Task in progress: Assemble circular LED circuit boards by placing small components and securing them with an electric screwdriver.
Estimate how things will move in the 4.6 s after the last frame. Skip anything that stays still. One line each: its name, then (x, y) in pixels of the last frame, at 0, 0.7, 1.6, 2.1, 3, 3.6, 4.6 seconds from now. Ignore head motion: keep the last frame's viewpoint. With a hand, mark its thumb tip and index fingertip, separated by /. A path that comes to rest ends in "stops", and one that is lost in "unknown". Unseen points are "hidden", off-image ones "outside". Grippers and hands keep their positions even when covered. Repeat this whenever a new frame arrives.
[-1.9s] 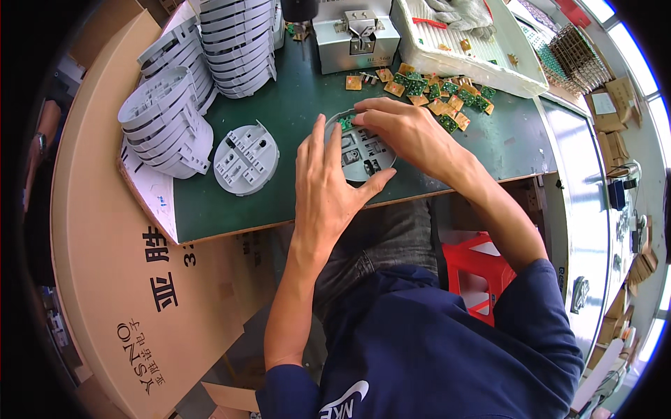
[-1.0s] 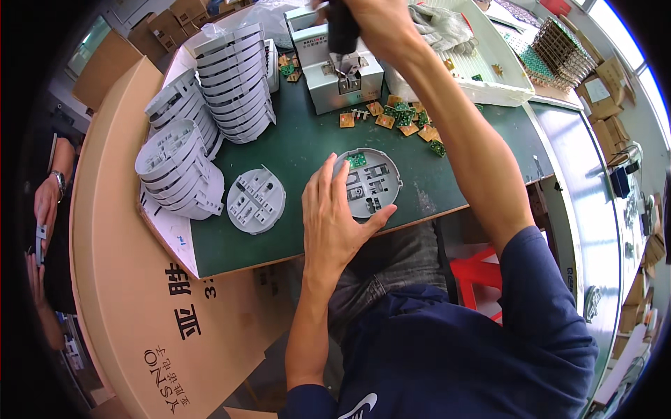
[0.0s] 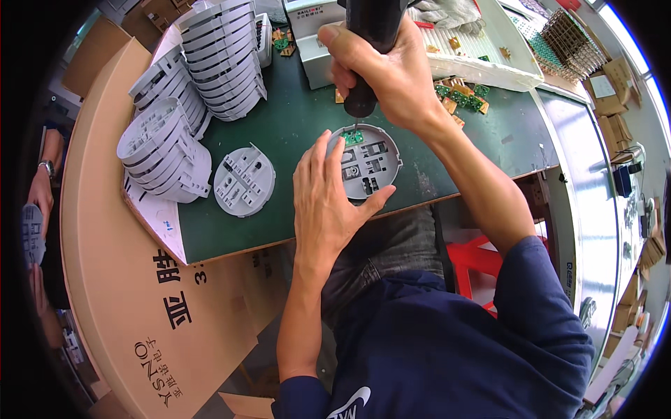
round gray plastic housing: (366, 161) (366, 161) (359, 163) (375, 155) (588, 206) (595, 274) (595, 274)
round gray plastic housing: (244, 181) (244, 181) (251, 173) (279, 160) (350, 139) (365, 146) (365, 146)
black electric screwdriver: (370, 42) (347, 48) (317, 12) (248, 4) stops
small green circuit board: (352, 137) (352, 137) (352, 137) (368, 134) hidden hidden hidden
small green circuit board: hidden hidden hidden hidden (446, 128) (439, 127) (408, 154)
left hand: (388, 187)/(340, 139) (387, 187)/(341, 138) (283, 179)/(235, 172) (302, 177)/(250, 130) (373, 184)/(313, 113) (393, 186)/(343, 112) (401, 170)/(397, 153)
right hand: (322, 31)/outside (297, 64)/(318, 58) (315, 55)/(321, 11) (396, 180)/(381, 148) (608, 191)/(616, 183) (432, 131)/(433, 111) (411, 169)/(408, 131)

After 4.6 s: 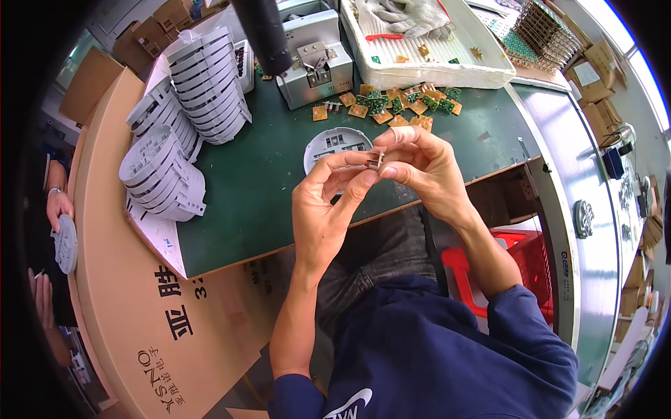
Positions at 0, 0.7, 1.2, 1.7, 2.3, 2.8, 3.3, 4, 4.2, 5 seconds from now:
black electric screwdriver: (263, 35) (263, 35) (263, 35) (263, 35) (263, 35) (263, 35) (267, 30) (329, 50) (338, 55) (323, 62)
small green circuit board: (375, 160) (371, 168) (381, 167) (368, 155) (334, 139) stops
left hand: (371, 176)/(368, 161) (359, 176)/(357, 163) (361, 180)/(357, 166) (362, 181)/(345, 153) (368, 184)/(313, 137) (369, 182)/(327, 140) stops
right hand: (382, 174)/(377, 139) (373, 183)/(361, 156) (381, 184)/(367, 156) (375, 167)/(363, 143) (343, 142)/(335, 122) (351, 141)/(340, 123) outside (287, 24)/(300, 25) (290, 58)/(299, 63) (279, 74)/(297, 68)

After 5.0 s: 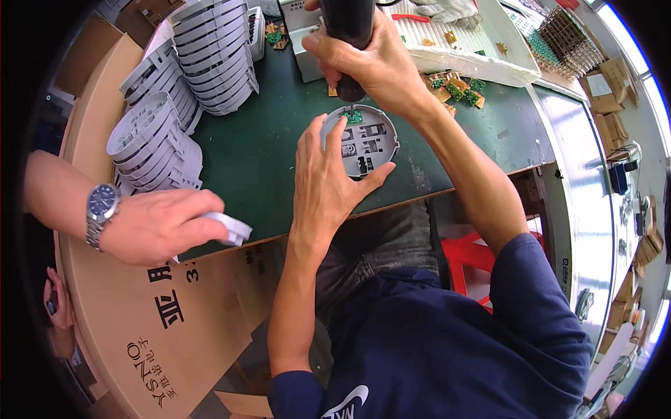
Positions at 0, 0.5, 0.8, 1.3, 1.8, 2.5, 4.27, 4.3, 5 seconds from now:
round gray plastic housing: (363, 141) (361, 139) (361, 140) (370, 132) (583, 185) (595, 299) stops
round gray plastic housing: (229, 228) (229, 228) (229, 228) (249, 181) (316, 147) (313, 166) (371, 160) stops
black electric screwdriver: (349, 34) (337, 15) (347, 6) (288, 2) stops
small green circuit board: hidden hidden hidden hidden hidden (431, 110) (383, 131) (387, 132) (397, 143)
left hand: (383, 164)/(341, 117) (388, 165)/(342, 114) (299, 205)/(263, 179) (278, 184)/(220, 157) (340, 170)/(287, 115) (331, 199)/(291, 174) (383, 151)/(380, 135) (386, 153)/(383, 136) (382, 156)/(376, 136)
right hand: (303, 39)/(323, 36) (290, 15)/(307, 8) (345, 36)/outside (379, 158)/(373, 123) (596, 188)/(595, 184) (429, 129)/(431, 106) (388, 156)/(387, 115) (390, 156)/(388, 115) (401, 157)/(387, 129)

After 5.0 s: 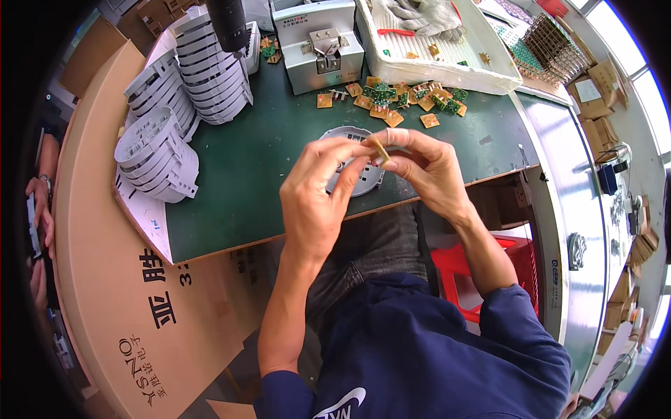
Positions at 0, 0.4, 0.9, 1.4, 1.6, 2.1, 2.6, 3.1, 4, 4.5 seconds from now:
black electric screwdriver: (228, 24) (228, 24) (228, 24) (228, 24) (228, 24) (228, 24) (286, 16) (323, 9) (353, 46) (331, 43)
small green circuit board: (380, 150) (357, 131) (352, 135) (351, 135) (350, 136) (350, 136) (342, 133) stops
left hand: (364, 161)/(359, 143) (375, 192)/(338, 129) (379, 184)/(339, 134) (380, 181)/(343, 139) (378, 181)/(340, 139) (379, 181)/(338, 140) (381, 179)/(331, 137) (380, 177)/(330, 138) unknown
right hand: (383, 162)/(370, 137) (367, 141)/(364, 121) (364, 140)/(356, 122) (377, 150)/(361, 132) (386, 153)/(363, 136) (393, 158)/(364, 136) outside outside (309, 27)/(311, 36) (288, 54)/(299, 53)

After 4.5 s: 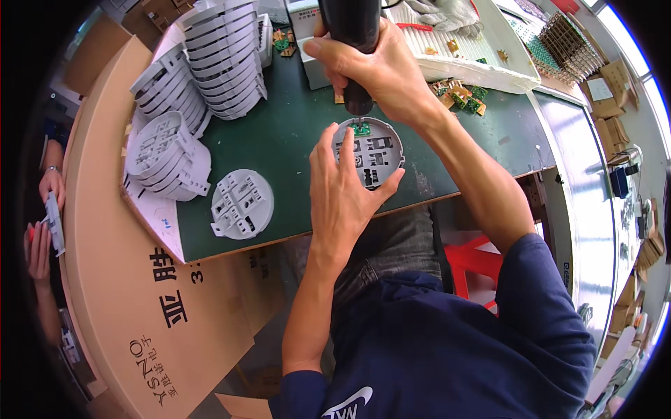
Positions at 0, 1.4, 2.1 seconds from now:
round gray plastic housing: (369, 153) (584, 175) (588, 215)
round gray plastic housing: (242, 204) (340, 157) (351, 161)
black electric screwdriver: (353, 37) (227, 6) (227, 6)
left hand: (398, 172)/(346, 131) (361, 181)/(302, 115) (375, 190)/(318, 124)
right hand: (310, 47)/(320, 47) (599, 176)/(597, 167) (443, 130)/(445, 111)

